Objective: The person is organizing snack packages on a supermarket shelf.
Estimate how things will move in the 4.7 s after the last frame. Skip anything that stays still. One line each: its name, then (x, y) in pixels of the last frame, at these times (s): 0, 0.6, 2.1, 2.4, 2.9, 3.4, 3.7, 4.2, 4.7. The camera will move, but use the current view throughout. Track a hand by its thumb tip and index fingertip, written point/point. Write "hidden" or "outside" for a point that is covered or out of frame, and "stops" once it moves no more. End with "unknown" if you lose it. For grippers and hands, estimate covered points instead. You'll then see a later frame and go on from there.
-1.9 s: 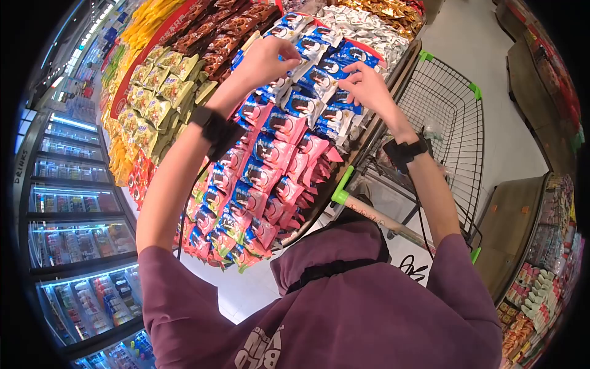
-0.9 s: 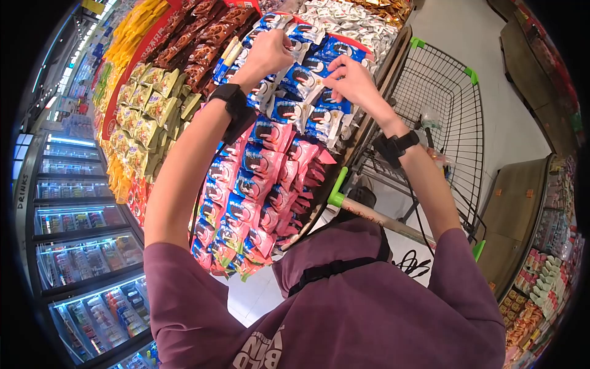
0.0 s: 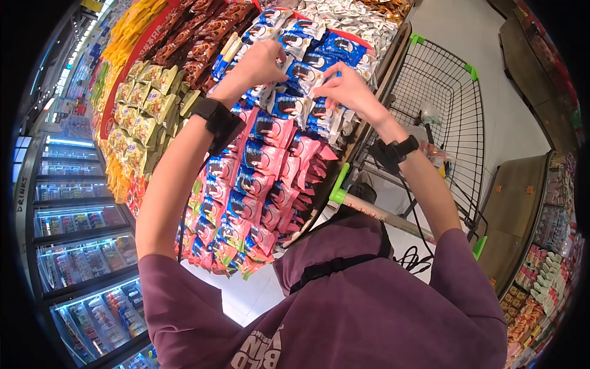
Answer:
blue and white Oreo packet: (289, 106) (289, 106) (289, 106) (289, 106) (289, 106) (288, 100) (297, 85) (287, 85) (286, 84)
left hand: (286, 80)/(281, 66) (286, 63)/(278, 53) (279, 67)/(281, 59) (269, 60)/(270, 52) (254, 92)/(251, 79) (257, 96)/(253, 84) (259, 79)/(254, 74) (268, 76)/(270, 82) (269, 82)/(267, 84)
right hand: (315, 91)/(326, 79) (318, 89)/(329, 78) (304, 85)/(314, 65) (302, 86)/(310, 67) (299, 121)/(295, 98) (293, 114)/(293, 90) (298, 99)/(302, 73) (305, 78)/(312, 72) (308, 80)/(308, 79)

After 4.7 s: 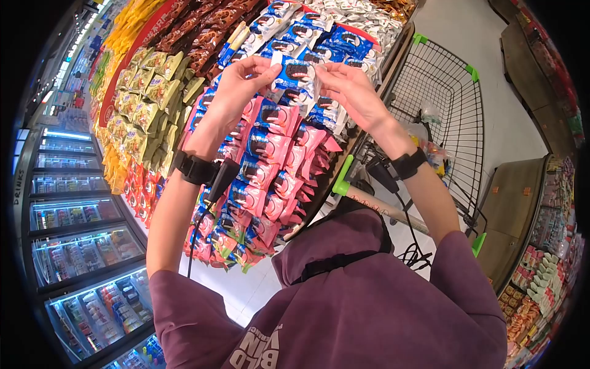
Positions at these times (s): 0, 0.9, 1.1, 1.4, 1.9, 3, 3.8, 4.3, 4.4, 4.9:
blue and white Oreo packet: (296, 72) (294, 77) (304, 75) (301, 69) (293, 88) (297, 92) stops
left hand: (279, 69)/(276, 71) (277, 67)/(272, 74) (288, 63)/(281, 70) (278, 52)/(281, 55) (257, 84)/(264, 64) (288, 82)/(287, 50) (294, 79)/(289, 55) stops
right hand: (318, 68)/(317, 69) (309, 94)/(319, 68) (302, 95)/(315, 59) (299, 89)/(309, 59) (295, 100)/(300, 81) (307, 69)/(310, 53) (307, 41)/(315, 31) (287, 38)/(294, 26) (287, 36)/(293, 25) (313, 77)/(320, 60)

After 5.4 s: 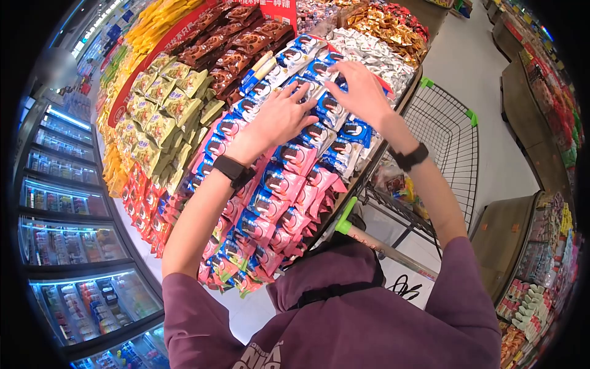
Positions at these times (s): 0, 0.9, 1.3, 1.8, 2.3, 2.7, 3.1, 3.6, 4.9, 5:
right hand: (325, 83)/(332, 72) (288, 50)/(294, 37) (340, 66)/(340, 51) (331, 65)/(337, 51) (315, 78)/(317, 62) (321, 67)/(325, 53) (315, 78)/(318, 65) (327, 53)/(329, 52) (332, 73)/(335, 65) (330, 87)/(331, 79)

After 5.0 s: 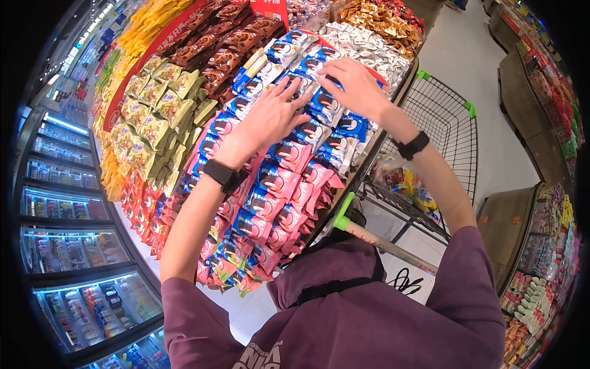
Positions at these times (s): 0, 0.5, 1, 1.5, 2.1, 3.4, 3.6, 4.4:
dark blue Oreo packet: (363, 81) (363, 81) (363, 81) (363, 81) (363, 81) (353, 74) stops
wire shopping cart with green corners: (422, 165) (422, 165) (428, 179) (437, 180) (436, 181) (431, 165) stops
left hand: (307, 117)/(308, 92) (339, 237)/(342, 215) (376, 265)/(381, 243) (388, 262)/(390, 238) (402, 259)/(400, 232) (386, 228)/(382, 199) (389, 230)/(385, 202) (388, 230)/(384, 205)
right hand: (322, 82)/(324, 74) (359, 158)/(360, 145) (381, 251)/(388, 233) (409, 268)/(416, 249) (421, 195)/(423, 176) (348, 79)/(350, 69) (344, 77)/(347, 68) (344, 74)/(350, 62)

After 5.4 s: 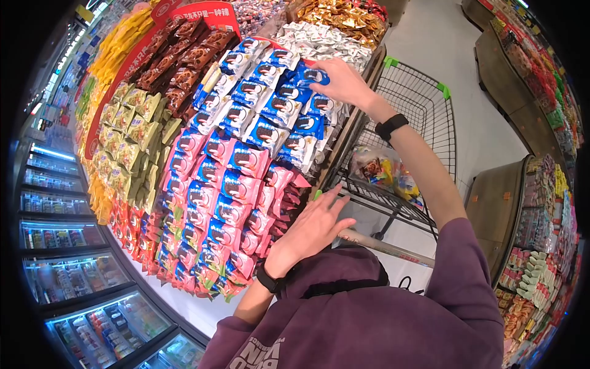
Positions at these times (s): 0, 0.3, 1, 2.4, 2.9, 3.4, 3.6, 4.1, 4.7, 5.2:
wire shopping cart with green corners: (396, 154) (396, 154) hidden (397, 154) (396, 154) (396, 153) (395, 153) (400, 157) (404, 159) (416, 176)
right hand: (313, 87)/(314, 69) (302, 79)/(307, 68) (293, 80)/(301, 64) (303, 87)/(298, 74) (295, 61)/(296, 56) (297, 51)/(296, 48) (328, 64)/(325, 61) (349, 103)/(338, 92) (377, 197)/(373, 177) (407, 274)/(413, 250)

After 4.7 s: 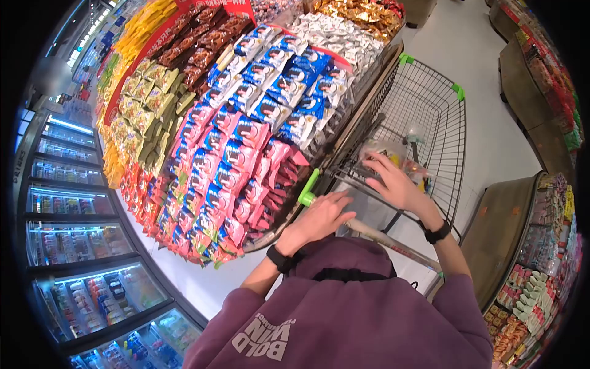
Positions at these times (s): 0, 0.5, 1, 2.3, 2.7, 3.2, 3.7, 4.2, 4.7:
wire shopping cart with green corners: (404, 148) (416, 166) (424, 179) (395, 177) stops
clear plastic bag of assorted snacks: (380, 155) (380, 155) (380, 155) (381, 160) (378, 161) (381, 160) (379, 160) (388, 161) (395, 154)
small red-orange snack packet: hidden hidden hidden hidden hidden (385, 168) (380, 167) (385, 151) (391, 143)
left hand: (352, 215)/(350, 197) (376, 206)/(376, 184) (386, 209)/(384, 185) (401, 149)/(398, 154) (382, 159)/(382, 150) (375, 170)/(375, 170) (378, 169)/(376, 163) (387, 156)/(382, 153) (398, 146)/(392, 150)
right hand: (371, 180)/(370, 160) (397, 267)/(405, 242) (419, 275)/(428, 253) (382, 163)/(383, 161) (388, 169)/(388, 165) (387, 154)/(387, 150) (387, 168)/(387, 168) (393, 151)/(392, 153) (391, 153)/(388, 148)

